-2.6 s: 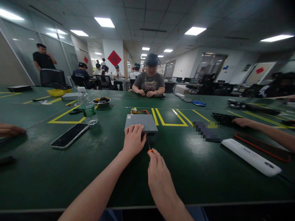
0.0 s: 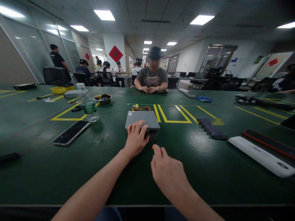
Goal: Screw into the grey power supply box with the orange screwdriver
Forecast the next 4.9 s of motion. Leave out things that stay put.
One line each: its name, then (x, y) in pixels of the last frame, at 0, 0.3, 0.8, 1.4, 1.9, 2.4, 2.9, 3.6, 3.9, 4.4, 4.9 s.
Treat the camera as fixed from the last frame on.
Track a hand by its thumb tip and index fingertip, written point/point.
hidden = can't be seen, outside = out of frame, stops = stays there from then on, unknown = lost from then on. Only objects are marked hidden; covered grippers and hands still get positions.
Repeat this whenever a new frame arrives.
orange and black screwdriver: (153, 148) (155, 147) (152, 153) (152, 152) (148, 151) (149, 150) (150, 151) (151, 151) (152, 151) (153, 148) (159, 148)
left hand: (148, 135)/(149, 127) (150, 135)/(151, 136) (142, 133)/(148, 123) (142, 131)/(148, 125) (144, 131)/(149, 124) stops
right hand: (157, 157)/(153, 147) (157, 161)/(151, 150) (154, 172)/(149, 171) (152, 183)/(154, 171) (148, 181)/(144, 168) (151, 182)/(143, 166) (150, 181)/(143, 167) (151, 180)/(145, 166) (151, 184)/(151, 167) (154, 177)/(153, 163) (165, 177)/(161, 163)

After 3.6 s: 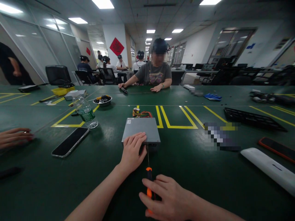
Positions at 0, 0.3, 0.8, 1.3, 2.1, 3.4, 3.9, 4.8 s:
orange and black screwdriver: (149, 174) (150, 174) (151, 173) (159, 175) (169, 169) (163, 174) (163, 174) (160, 175)
right hand: (147, 217)/(142, 196) (147, 220)/(148, 196) (151, 217)/(151, 194) (164, 218)/(160, 197) (173, 203)/(167, 188) (165, 216)/(167, 200) (165, 219)/(163, 198) (162, 216)/(155, 197)

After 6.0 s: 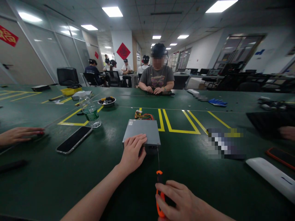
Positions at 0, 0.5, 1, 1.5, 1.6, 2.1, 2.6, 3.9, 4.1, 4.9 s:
orange and black screwdriver: (159, 177) (159, 178) (162, 177) (167, 177) (170, 177) (163, 178) (164, 177) stops
right hand: (160, 219)/(157, 201) (157, 220)/(161, 204) (161, 209)/(161, 202) (172, 194)/(171, 197) (174, 194)/(174, 192) (159, 187)/(164, 188) (164, 185)/(165, 190) (169, 181)/(164, 192) (162, 184)/(168, 182) unknown

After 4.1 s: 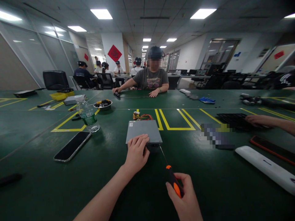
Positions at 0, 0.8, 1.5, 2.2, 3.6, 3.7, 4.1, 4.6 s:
orange and black screwdriver: (170, 173) (170, 172) (170, 172) (162, 175) (159, 173) (160, 173) (158, 174) (155, 173)
left hand: (146, 148)/(150, 140) (145, 147)/(151, 140) (146, 147)/(151, 140) (147, 147)/(150, 140) (148, 148)/(150, 139) (149, 148)/(151, 139) (151, 152)/(153, 149) (151, 150)/(151, 150)

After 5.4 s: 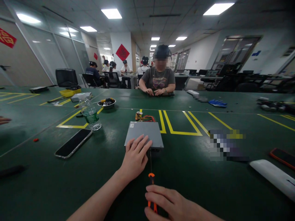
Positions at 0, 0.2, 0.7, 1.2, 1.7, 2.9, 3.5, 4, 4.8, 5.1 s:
right hand: (156, 215)/(147, 215) (153, 215)/(145, 216) outside/(143, 216) outside/(141, 211) outside/(142, 213) outside/(141, 206) outside/(140, 204) outside/(146, 205) outside/(142, 205) (144, 216)/(143, 205)

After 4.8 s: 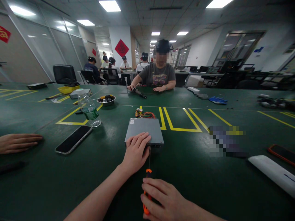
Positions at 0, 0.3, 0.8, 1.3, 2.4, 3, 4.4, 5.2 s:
orange and black screwdriver: (148, 175) (150, 175) (153, 177) (150, 176) (154, 177) (156, 187) (156, 185) (156, 184)
right hand: (145, 216)/(143, 199) (145, 209)/(144, 198) (146, 212)/(150, 207) (149, 217)/(150, 203) (154, 206)/(150, 197) (158, 198)/(155, 195) (157, 194)/(155, 187) (158, 193)/(156, 186)

